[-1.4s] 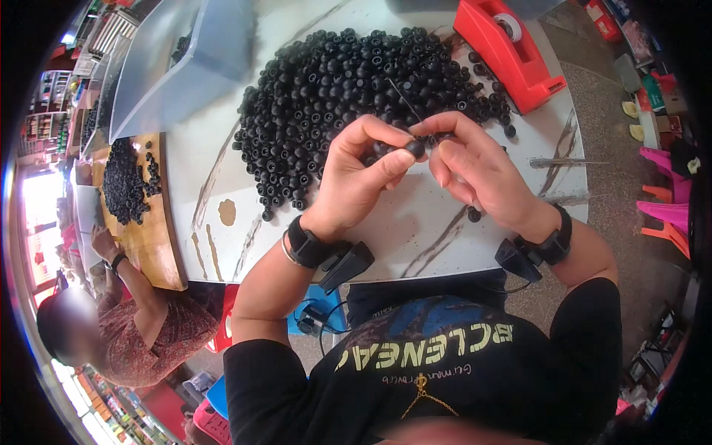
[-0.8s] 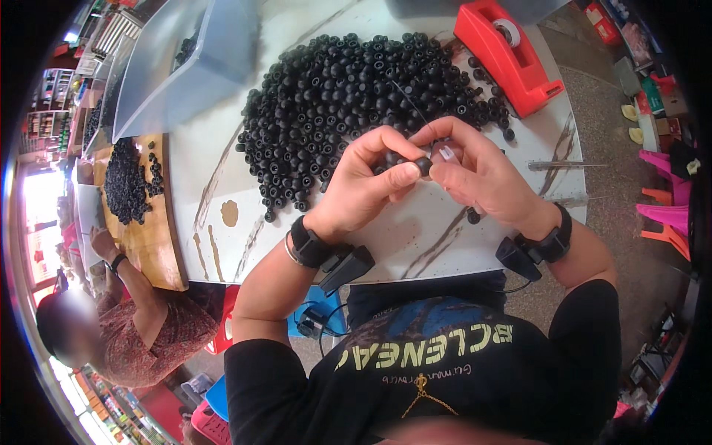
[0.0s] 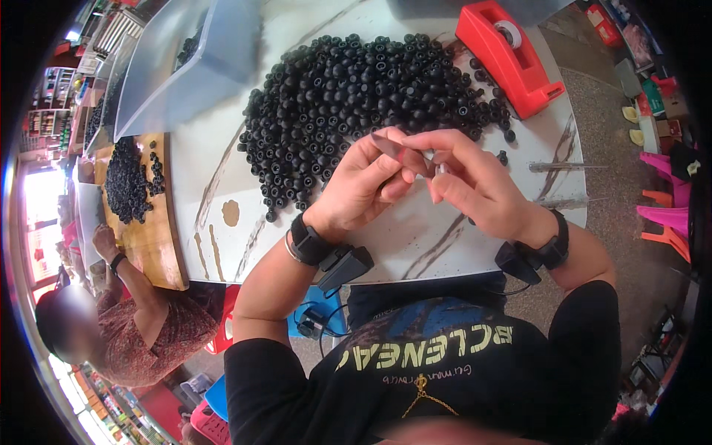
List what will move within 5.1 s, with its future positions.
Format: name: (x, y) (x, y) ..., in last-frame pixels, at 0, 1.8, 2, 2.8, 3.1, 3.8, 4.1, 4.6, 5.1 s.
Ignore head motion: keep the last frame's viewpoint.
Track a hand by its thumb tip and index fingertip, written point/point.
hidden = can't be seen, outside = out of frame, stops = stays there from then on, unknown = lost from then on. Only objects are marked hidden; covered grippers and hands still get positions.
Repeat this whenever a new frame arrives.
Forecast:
small knife with white handle: (421, 165) (455, 131) (446, 126) (472, 98) (472, 103) (519, 86) (479, 78) (467, 11) (425, 34)
handful of black plastic caps: (398, 169) (328, 115) (173, 65) hidden hidden hidden hidden hidden hidden
round black plastic cap: (472, 221) (472, 221) (472, 221) (472, 221) (479, 211) (452, 182) (438, 170) hidden hidden
left hand: (398, 150)/(410, 152) (310, 93)/(330, 112) (174, 63)/(175, 49) (432, 219)/(461, 193) (464, 235)/(470, 225) (462, 198)/(464, 189) (435, 198)/(436, 186) (477, 192)/(475, 185) (449, 195)/(452, 188)
right hand: (436, 177)/(417, 138) (456, 150)/(436, 132) (460, 149)/(441, 128) (480, 106)/(459, 90) (482, 114)/(460, 99) (530, 79)/(504, 62) (492, 83)/(462, 72) outside (445, 22)/(401, 26)

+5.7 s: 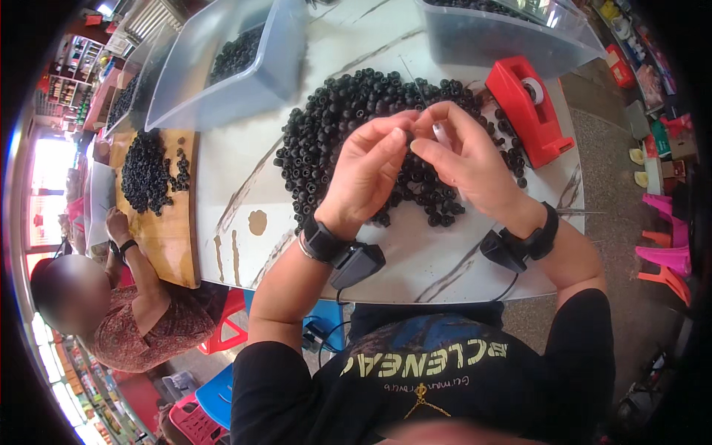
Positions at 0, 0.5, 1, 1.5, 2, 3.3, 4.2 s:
small knife with white handle: (434, 123) (437, 125) (424, 100) (410, 138) (407, 139) (446, 110) (445, 112)
left hand: (395, 132)/(406, 120) (406, 136)/(412, 129) (393, 134)/(400, 125) (392, 133)/(394, 125) (396, 137)/(396, 132) (430, 192)/(432, 193) (424, 224)/(437, 210)
right hand: (419, 143)/(418, 126) (417, 149)/(422, 131) (431, 133)/(425, 126) (418, 150)/(413, 128) (418, 155)/(417, 136) (439, 118)/(425, 108) (437, 119)/(422, 110)

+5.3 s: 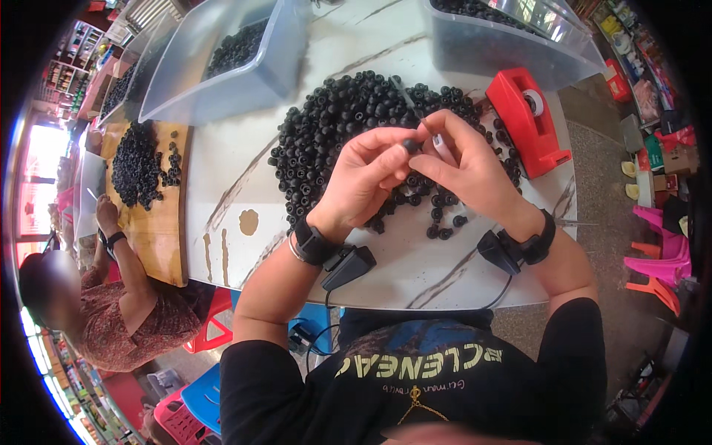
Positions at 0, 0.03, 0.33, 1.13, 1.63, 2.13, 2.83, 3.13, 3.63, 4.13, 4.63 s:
small knife with white handle: (426, 125) (425, 124) (407, 138) (405, 148) (414, 117) (443, 132) (440, 116) (419, 136) (418, 138) (431, 129) (409, 143)
round black plastic cap: (409, 147) (406, 145) (404, 146) (402, 137) (396, 137) hidden hidden hidden hidden hidden hidden
round black plastic cap: (433, 233) (433, 233) (433, 233) (433, 233) (433, 233) (433, 233) (431, 186) (406, 170) (407, 171) (412, 155) (401, 145)
left hand: (398, 146)/(412, 131) (398, 146)/(411, 130) (395, 139)/(393, 135) (392, 140)/(389, 139) (387, 141)/(388, 134) (413, 164)/(424, 170) (429, 186)/(426, 189) (401, 176)/(400, 161) (403, 182)/(400, 166) (403, 160)/(405, 151) (389, 143)/(389, 135)
right hand: (415, 155)/(418, 138) (415, 153)/(418, 137) (420, 151)/(410, 140) (417, 161)/(410, 143) (432, 134)/(414, 133) (449, 119)/(422, 123) (435, 133)/(423, 124) (413, 177)/(420, 152) (413, 174)/(420, 159) (418, 154)/(417, 143) (420, 155)/(411, 135)

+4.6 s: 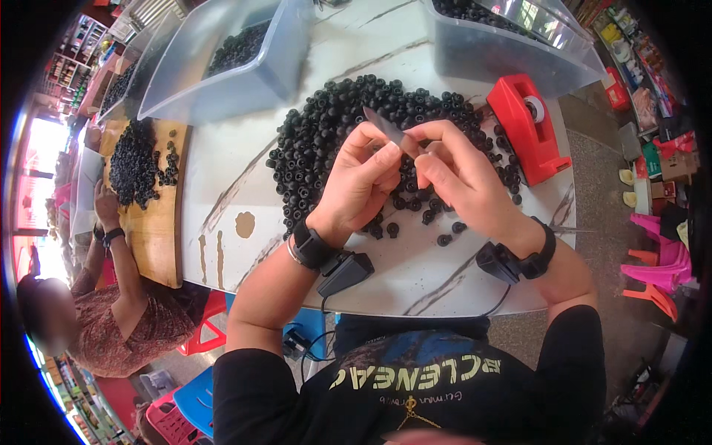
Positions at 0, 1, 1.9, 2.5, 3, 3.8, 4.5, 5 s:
small knife with white handle: (412, 148) (407, 154) (417, 131) (485, 145) (471, 168) (468, 182) (468, 170) (449, 197)
round black plastic cap: (404, 150) (402, 146) (414, 160) hidden hidden hidden hidden hidden
round black plastic cap: (444, 240) (444, 240) (444, 240) (444, 240) (443, 240) (454, 201) (448, 192) (447, 188)
left hand: (391, 147)/(391, 140) (394, 151)/(389, 140) (410, 163)/(410, 153) (411, 159)/(423, 153) (443, 261)/(444, 240) (447, 200)/(448, 193) (446, 201)/(445, 191) (440, 194)/(428, 189)
right hand: (422, 160)/(413, 140) (418, 170)/(407, 144) (421, 153)/(411, 143) (478, 159)/(460, 136) (465, 186)/(453, 173) (456, 208)/(461, 198) (468, 197)/(461, 190) (460, 213)/(453, 184)

